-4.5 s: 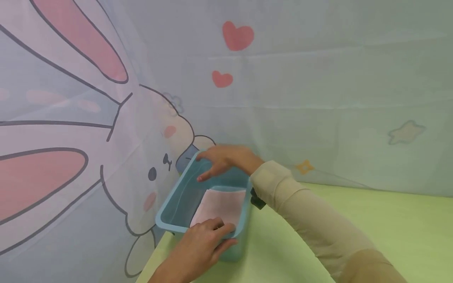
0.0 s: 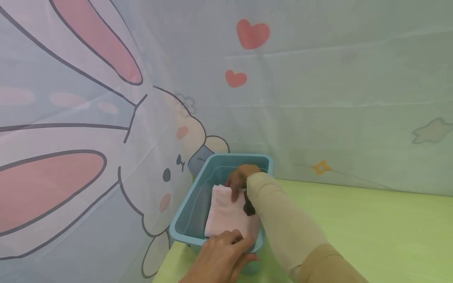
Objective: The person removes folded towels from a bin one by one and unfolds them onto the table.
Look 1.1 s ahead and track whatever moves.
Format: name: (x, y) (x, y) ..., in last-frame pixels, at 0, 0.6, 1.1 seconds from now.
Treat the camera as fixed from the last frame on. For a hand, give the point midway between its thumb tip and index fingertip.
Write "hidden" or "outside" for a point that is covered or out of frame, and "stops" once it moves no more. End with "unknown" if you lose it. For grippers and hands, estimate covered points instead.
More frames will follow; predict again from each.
pink towel: (231, 214) (233, 192) hidden
right hand: (227, 192) (224, 174) unknown

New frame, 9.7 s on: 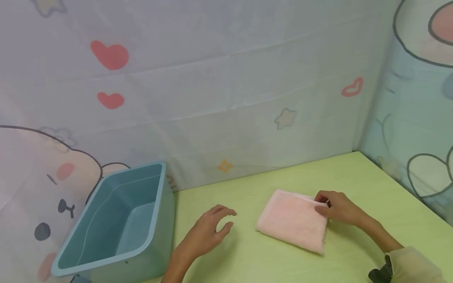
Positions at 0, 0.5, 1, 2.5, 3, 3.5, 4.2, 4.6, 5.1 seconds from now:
pink towel: (293, 221) (291, 226) (286, 242) stops
left hand: (232, 215) (240, 213) (242, 216) (277, 266) (275, 273) (270, 277) (268, 281) (265, 280) (261, 275)
right hand: (307, 203) (294, 218) (293, 241) (281, 217) (274, 210) (269, 207) (261, 204) (263, 205) (266, 204)

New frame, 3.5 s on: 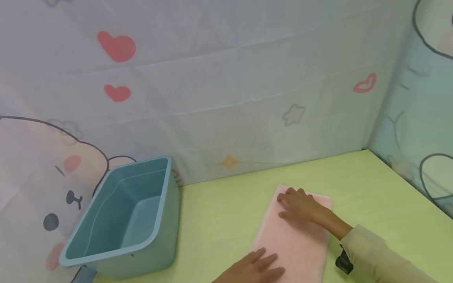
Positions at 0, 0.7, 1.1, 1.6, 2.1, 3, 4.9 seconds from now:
pink towel: (294, 237) (294, 237) (294, 237) (293, 239) (293, 239) (296, 240) (321, 242)
left hand: (275, 274) (272, 278) (269, 277) (266, 273) (255, 256) (258, 253) (260, 254)
right hand: (274, 204) (266, 201) (268, 202) (271, 201) (273, 201) (286, 203) (353, 199)

